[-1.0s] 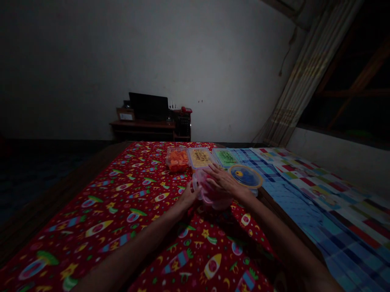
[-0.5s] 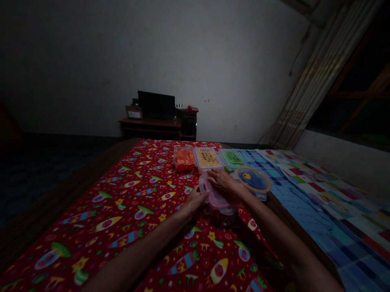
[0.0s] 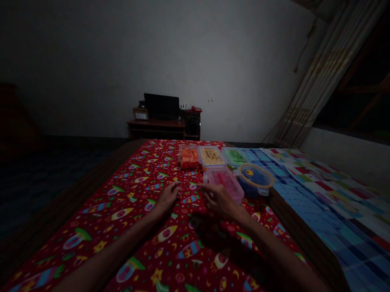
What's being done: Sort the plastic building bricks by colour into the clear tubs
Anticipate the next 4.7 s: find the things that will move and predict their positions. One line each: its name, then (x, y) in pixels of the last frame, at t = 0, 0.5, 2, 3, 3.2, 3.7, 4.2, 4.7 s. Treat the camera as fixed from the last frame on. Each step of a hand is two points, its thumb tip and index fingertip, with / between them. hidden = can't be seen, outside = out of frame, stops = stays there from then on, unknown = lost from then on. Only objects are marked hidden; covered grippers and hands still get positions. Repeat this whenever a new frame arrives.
left hand: (182, 188)/(184, 186) (171, 202)/(177, 202) stops
right hand: (205, 194)/(195, 189) (194, 216)/(189, 217) stops

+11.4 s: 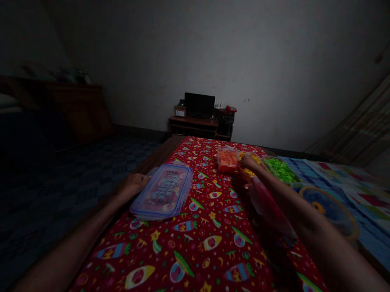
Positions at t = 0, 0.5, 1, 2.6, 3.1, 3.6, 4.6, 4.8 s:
pink-rimmed rectangular lid: (270, 207) (270, 207) (270, 207) (270, 207) (275, 200) (278, 198) (275, 199) (268, 195)
round yellow-rimmed lid: (328, 211) (328, 211) (328, 211) (321, 204) (316, 202) (297, 190) (287, 197) (282, 194)
blue-rimmed printed lid: (164, 190) (164, 190) (159, 196) (175, 195) stops
small clear lid: (229, 155) (227, 149) (167, 161) (148, 183) stops
left hand: (152, 178)/(147, 186) (154, 177)/(150, 187) (147, 174)/(148, 180) (242, 205)/(241, 200) (261, 192)/(257, 194) (266, 190)/(264, 187) (271, 190)/(264, 184) unknown
right hand: (241, 162)/(241, 163) (234, 144)/(234, 149) (170, 174)/(172, 173) (315, 185)/(314, 186) (332, 197)/(332, 202) (311, 187)/(311, 199) (306, 189)/(299, 189) (304, 188)/(297, 188)

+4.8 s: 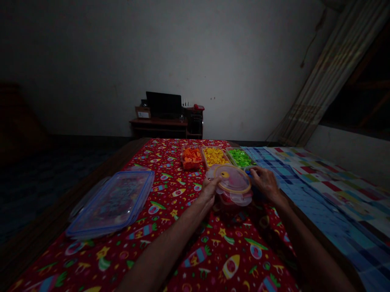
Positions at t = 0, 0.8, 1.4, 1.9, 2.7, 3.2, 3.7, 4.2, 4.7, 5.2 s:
pink-rimmed rectangular lid: (222, 182) (184, 168) (111, 192) (117, 191) (117, 196) (125, 174) (129, 159) stops
round yellow-rimmed lid: (227, 179) (184, 167) (106, 196) (110, 194) (110, 199) hidden hidden hidden hidden hidden
blue-rimmed printed lid: (115, 201) (115, 201) (115, 201) (115, 201) (110, 211) (121, 183) (127, 166) stops
blue-rimmed printed lid: (116, 204) (116, 204) (116, 204) (116, 204) (113, 213) (122, 186) (127, 168) stops
clear tub of yellow bricks: (215, 157) (215, 157) (215, 157) (215, 157) (215, 157) (215, 157) (215, 157) (215, 157) (217, 157) (220, 151)
right hand: (251, 170)/(247, 171) (250, 172)/(246, 172) (210, 189)/(205, 189) (190, 223)/(190, 228) (137, 212)/(138, 213) unknown

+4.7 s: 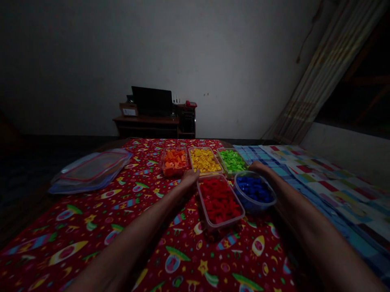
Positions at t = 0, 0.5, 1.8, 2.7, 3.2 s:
clear tub of yellow bricks: (205, 161) (208, 154) (74, 226) (97, 226) (92, 229)
clear tub of green bricks: (233, 162) (235, 155) (150, 203) (155, 199) (153, 200)
left hand: (202, 169)/(202, 175) (203, 157)/(200, 148) (22, 251)/(27, 220) (91, 262)/(101, 235) (89, 278)/(109, 253)
right hand: (249, 169)/(249, 169) (248, 157)/(249, 158) (150, 207)/(154, 190) (147, 239)/(126, 222) (151, 245)/(125, 228)

